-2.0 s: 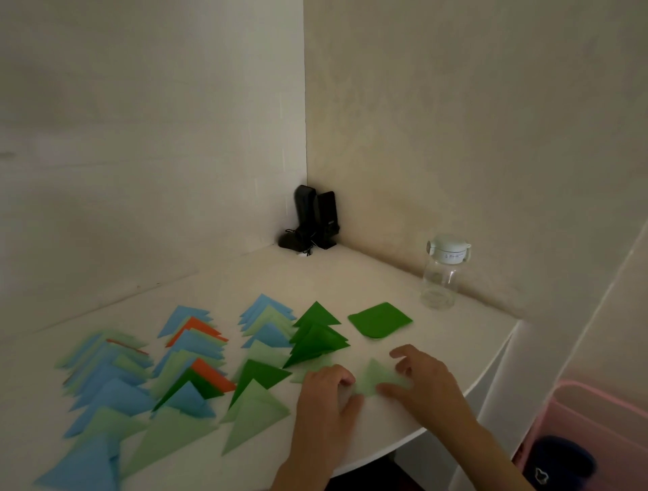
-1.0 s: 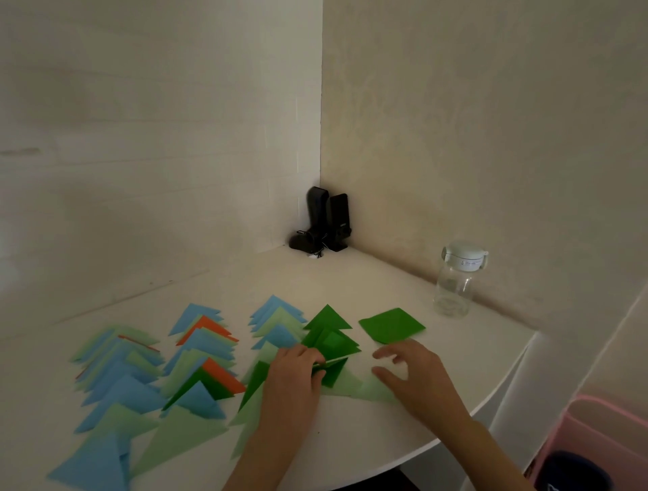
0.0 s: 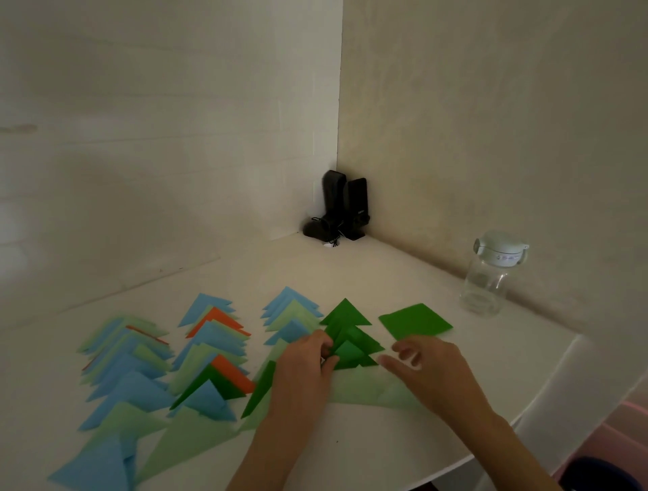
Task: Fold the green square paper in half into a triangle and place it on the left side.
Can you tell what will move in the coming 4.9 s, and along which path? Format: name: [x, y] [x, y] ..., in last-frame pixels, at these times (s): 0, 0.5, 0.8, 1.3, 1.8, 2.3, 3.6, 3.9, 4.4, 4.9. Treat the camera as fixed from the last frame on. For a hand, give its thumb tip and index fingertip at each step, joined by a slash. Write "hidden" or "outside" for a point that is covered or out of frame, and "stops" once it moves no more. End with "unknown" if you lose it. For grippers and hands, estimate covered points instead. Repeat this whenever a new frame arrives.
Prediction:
light green folded paper triangle: [398, 395] [384, 385] [399, 389] [363, 384] [360, 384] [357, 373] [345, 384] stops
dark green square paper: [415, 322] [415, 322] [415, 322] [415, 322] [415, 322] [415, 322] [415, 322] [424, 319] [438, 324] [436, 326]
left hand: [340, 352]/[334, 345] [339, 351]/[337, 354] [335, 352]/[334, 350] [336, 355]/[333, 358] [340, 378]/[343, 362] [335, 367]/[338, 358] [422, 385]/[431, 385] [422, 403]/[434, 400] [413, 386]/[427, 386] [412, 389]/[423, 386]
right hand: [376, 356]/[389, 349] [388, 384]/[405, 377] [404, 389]/[420, 383] [369, 381]/[381, 371] [357, 394]/[368, 361] [356, 372]/[360, 361] [396, 340]/[404, 315] [417, 330]/[413, 327] [434, 336]/[443, 336] [445, 339]/[447, 338]

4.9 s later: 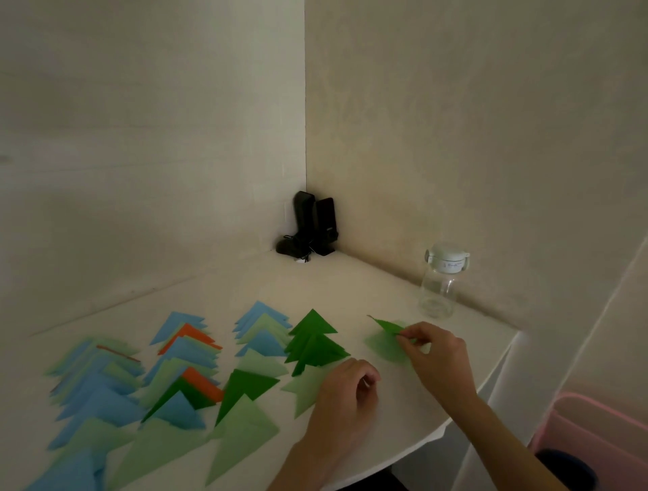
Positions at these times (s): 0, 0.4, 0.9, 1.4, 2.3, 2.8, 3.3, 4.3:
dark green square paper: [388, 327] [401, 382] [396, 379] [393, 382] [393, 385] [394, 381] [395, 385] [387, 400]
left hand: [370, 387]/[379, 382] [370, 406]/[382, 393] [390, 404]/[381, 401] [360, 402]/[378, 393] [384, 396]/[383, 396] [393, 390]/[384, 375] [366, 394]/[375, 380] [374, 414]/[375, 419]
right hand: [399, 339]/[400, 338] [385, 411]/[385, 410] [387, 406]/[395, 398] [393, 403]/[392, 399] [403, 415]/[407, 412] [393, 401]/[410, 403] [407, 397]/[407, 371] [395, 437]/[392, 400]

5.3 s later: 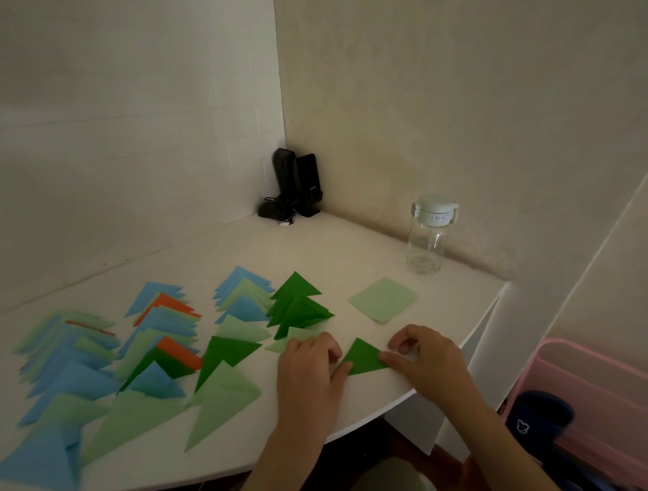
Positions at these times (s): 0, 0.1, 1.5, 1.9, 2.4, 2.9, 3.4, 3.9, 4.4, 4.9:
dark green square paper: [362, 357] [363, 358] [328, 361] [291, 356] [282, 364] stops
light green square paper: [383, 300] [383, 300] [383, 300] [383, 300] [382, 303] [392, 316] [389, 318] [383, 324] [387, 333] [389, 334]
left hand: [352, 362]/[342, 360] [347, 365]/[342, 362] [320, 357]/[313, 349] [277, 353]/[279, 330] [375, 355]/[384, 346] [379, 332]/[380, 326] [374, 335]/[375, 323] [365, 345]/[380, 320] [381, 346]/[385, 352] [386, 336]/[378, 332]
right hand: [377, 355]/[391, 350] [381, 355]/[390, 352] [352, 352]/[352, 351] [383, 334]/[389, 314] [389, 313]/[389, 318] [384, 339]/[386, 341] [393, 342]/[387, 331] [391, 332]/[391, 338] [403, 355]/[398, 358] [395, 350]/[402, 355]

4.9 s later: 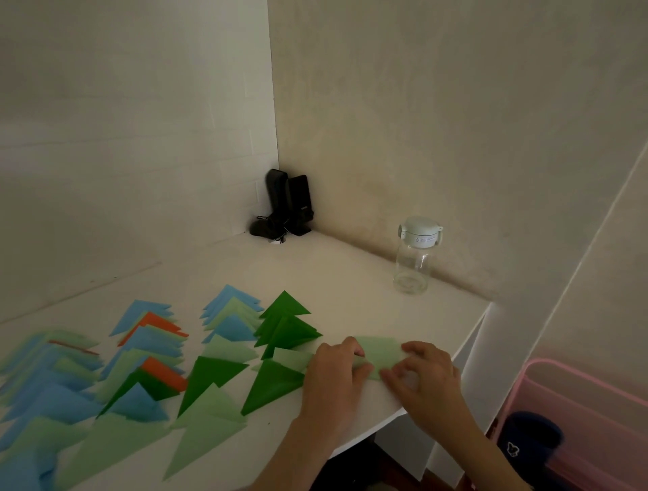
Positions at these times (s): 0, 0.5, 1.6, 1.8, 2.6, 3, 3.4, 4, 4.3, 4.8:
light green square paper: [377, 354] [373, 356] [379, 365] [364, 364] [358, 358] [358, 361] [363, 358] [367, 359] [370, 362] [336, 368]
left hand: [373, 357]/[365, 352] [359, 362]/[355, 349] [360, 390]/[361, 397] [348, 385]/[345, 388] [355, 358]/[346, 348] [331, 356]/[340, 345] [340, 354]/[345, 343] [345, 355]/[350, 342] [358, 358]/[352, 339] [322, 369]/[316, 371]
right hand: [382, 370]/[389, 376] [384, 370]/[391, 345] [381, 379]/[377, 343] [379, 370]/[377, 368] [365, 358]/[380, 348] [375, 361]/[380, 351] [378, 359]/[379, 352] [375, 357]/[377, 356] [383, 369]/[384, 361] [350, 371]/[358, 368]

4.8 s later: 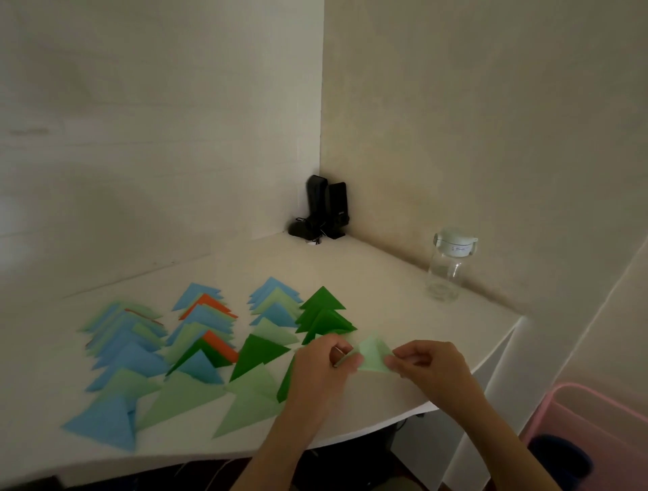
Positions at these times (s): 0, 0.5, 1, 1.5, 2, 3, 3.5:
dark green square paper: [286, 383] [286, 383] [309, 394] [325, 371] [310, 374] stops
light green square paper: [372, 355] [361, 361] [348, 386] [345, 380] [332, 379] [333, 368] [340, 367]
pale green paper triangle: [246, 408] [246, 408] [246, 408] [246, 408] [246, 408] [270, 393] [271, 393]
left hand: [359, 355]/[354, 355] [313, 356]/[311, 351] [309, 376]/[303, 363] [329, 361]/[318, 350] [283, 337]/[280, 339] [271, 399]/[269, 378] [258, 385]/[258, 374]
right hand: [384, 360]/[392, 358] [381, 374]/[380, 367] [373, 388]/[369, 384] [361, 385]/[366, 378] [323, 375]/[325, 361] [321, 383]/[332, 362] [382, 362]/[375, 359]

